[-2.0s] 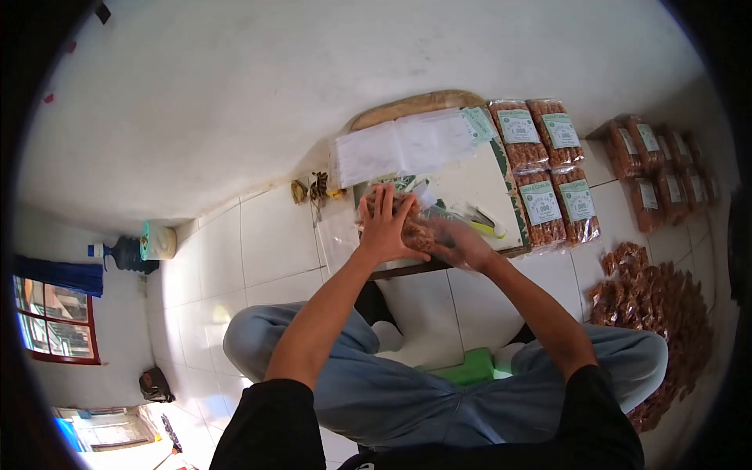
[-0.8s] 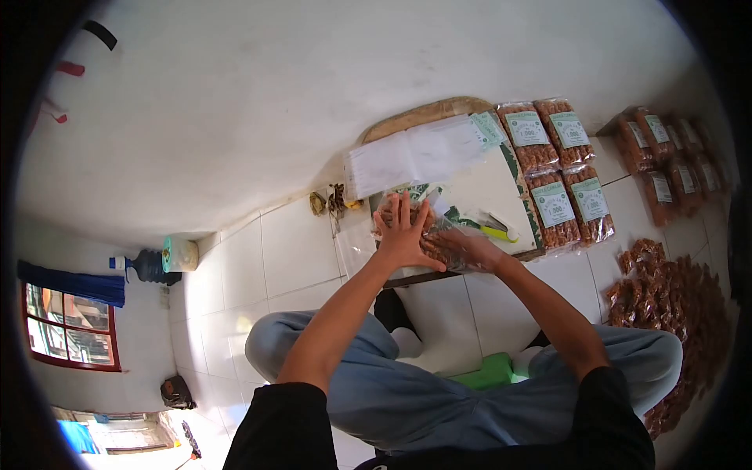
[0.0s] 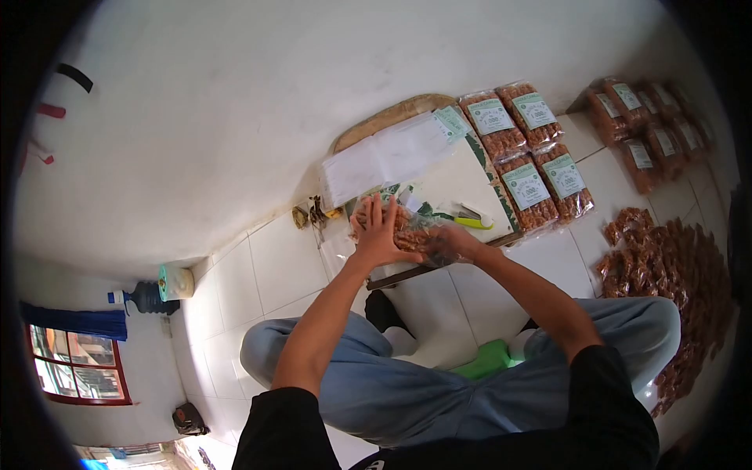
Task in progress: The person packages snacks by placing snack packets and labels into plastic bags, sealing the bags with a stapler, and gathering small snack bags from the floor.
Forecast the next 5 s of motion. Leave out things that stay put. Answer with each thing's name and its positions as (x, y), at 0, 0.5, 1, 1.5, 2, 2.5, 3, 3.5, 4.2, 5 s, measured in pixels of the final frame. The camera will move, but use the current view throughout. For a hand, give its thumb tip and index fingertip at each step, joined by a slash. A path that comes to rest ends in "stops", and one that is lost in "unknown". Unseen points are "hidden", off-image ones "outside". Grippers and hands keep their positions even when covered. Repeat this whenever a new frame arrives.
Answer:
handful of small snack packets: hidden hidden hidden hidden hidden hidden (593, 249) (590, 249) (614, 231) (602, 248)
left hand: (421, 260)/(392, 198) (405, 227)/(372, 203) (405, 226)/(365, 213) (409, 227)/(369, 214) unknown
right hand: (428, 232)/(417, 227) (432, 253)/(415, 234) (429, 251)/(418, 235) (445, 253)/(429, 226) (540, 265)/(541, 261) (595, 256)/(615, 253) (585, 258)/(607, 243) (585, 251)/(592, 244) (610, 235)/(615, 223) (607, 231)/(602, 237)

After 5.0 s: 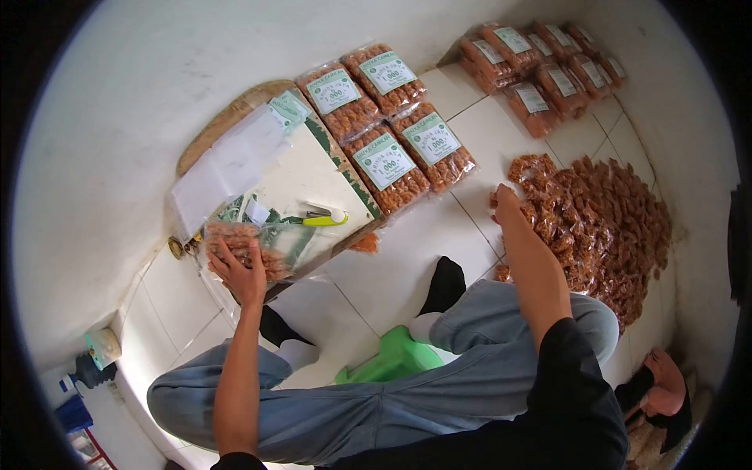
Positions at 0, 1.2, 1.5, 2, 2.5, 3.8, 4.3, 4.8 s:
handful of small snack packets: (496, 204) (462, 211) (408, 249) (333, 279) (335, 281) (348, 313) (331, 303) (362, 292)
right hand: (499, 186)/(494, 192) (457, 211)/(470, 195) (414, 263)/(406, 246) (347, 289)/(321, 262) (340, 291)/(332, 267) (355, 320)/(343, 295) (343, 304)/(322, 290) (377, 301)/(362, 287)

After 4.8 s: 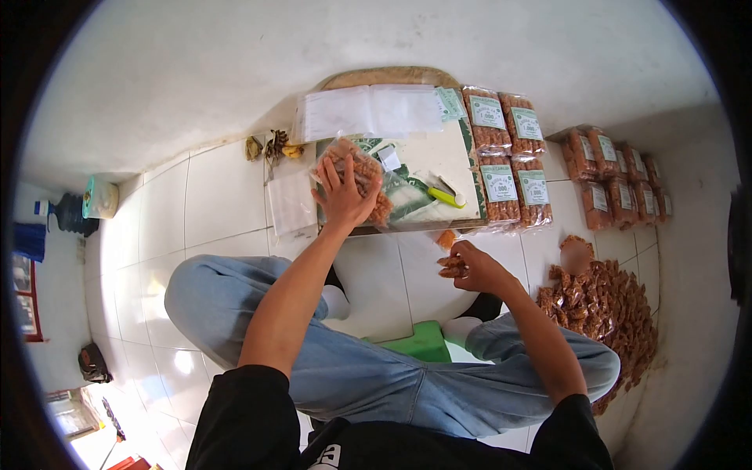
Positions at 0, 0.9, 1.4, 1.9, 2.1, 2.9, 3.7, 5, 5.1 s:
handful of small snack packets: (452, 267) (446, 237) (419, 213) (403, 200) (403, 198) (398, 195) (398, 193) hidden hidden
right hand: (460, 279)/(455, 262) (449, 222)/(445, 231) (435, 209)/(423, 210) (419, 197)/(405, 200) (424, 193)/(415, 202) (409, 183)/(404, 185) (411, 201)/(417, 187) (410, 213)/(410, 213) (412, 214)/(412, 213)

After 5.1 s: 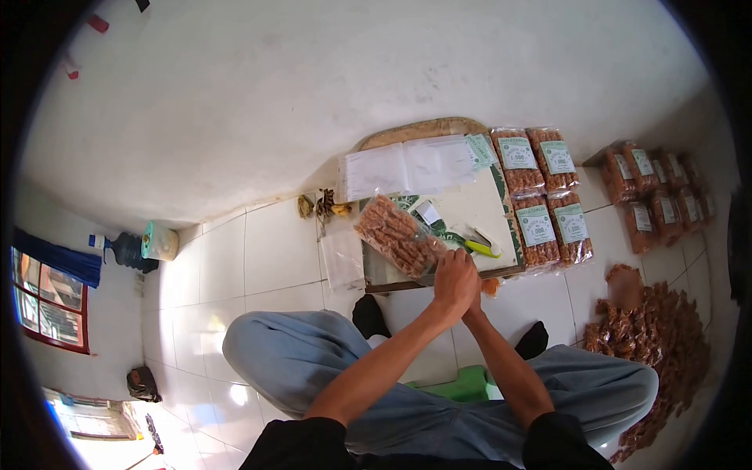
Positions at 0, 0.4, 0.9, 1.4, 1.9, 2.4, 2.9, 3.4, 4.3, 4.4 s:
left hand: (469, 272)/(466, 264) (471, 268)/(466, 264) (432, 229)/(422, 212) unknown
right hand: (450, 267)/(450, 266) (454, 262)/(453, 258) (448, 259)/(448, 248) (441, 259)/(446, 256) (437, 257)/(439, 254) (432, 259)/(437, 260) (434, 257)/(439, 260) (429, 262)/(438, 267) (452, 257)/(453, 246) (450, 256)/(453, 243)

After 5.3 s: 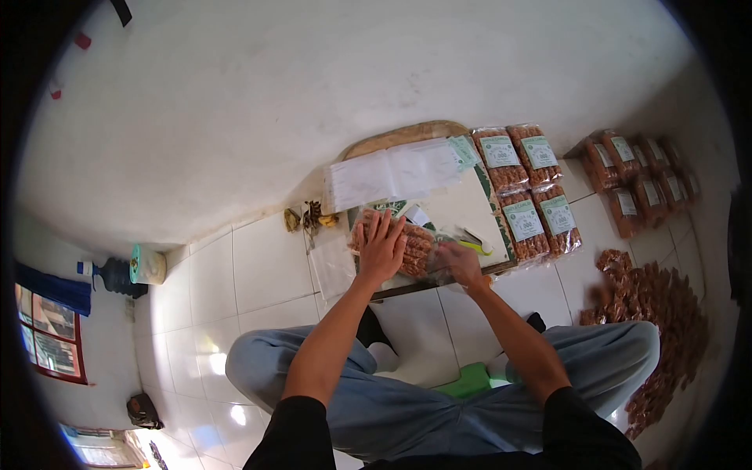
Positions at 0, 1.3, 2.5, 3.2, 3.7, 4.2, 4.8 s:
green and white paper label: (463, 153) (463, 153) (461, 147) (462, 145) (465, 147) (494, 167) (488, 274)
left hand: (404, 237)/(402, 217) (356, 235)/(348, 234) (351, 241)/(336, 242) (351, 242)/(338, 243) (350, 243)/(331, 244) (477, 281)/(452, 265) (470, 286)/(463, 282)
right hand: (441, 248)/(437, 247) (461, 288)/(461, 278) (459, 157)/(471, 149) (465, 150)/(473, 150) (465, 145)/(473, 146) (503, 163)/(504, 157) (493, 270)/(495, 267)

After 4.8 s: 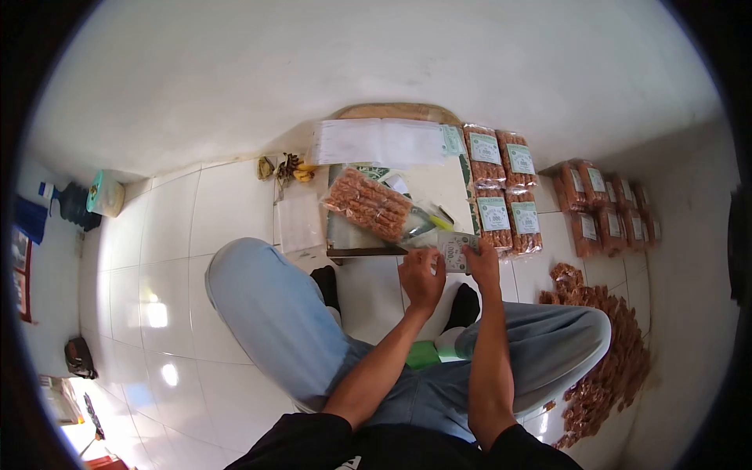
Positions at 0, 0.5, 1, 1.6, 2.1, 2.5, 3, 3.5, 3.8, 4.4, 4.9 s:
green and white paper label: (457, 251) (442, 241) (417, 236) (406, 234) (396, 233) (395, 231) (397, 231) (399, 229) (399, 230) (397, 226) (394, 224)
left hand: (441, 256)/(435, 252) (439, 260)/(435, 258) (433, 265)/(431, 263) (432, 270)/(428, 267) (430, 271)/(427, 269) (428, 270)/(425, 269) (429, 270)/(423, 269) (380, 215)/(366, 196) (381, 217)/(365, 198) (352, 202)/(340, 186) (357, 197)/(332, 181)
right hand: (462, 249)/(464, 247) (452, 245)/(448, 241) (426, 242)/(419, 233) (419, 231)/(408, 231) (406, 238)/(402, 236) (402, 237)/(406, 244) (400, 236)/(403, 243) (414, 227)/(406, 221) (406, 237)/(400, 225) (405, 235)/(405, 239) (395, 236)/(397, 242)

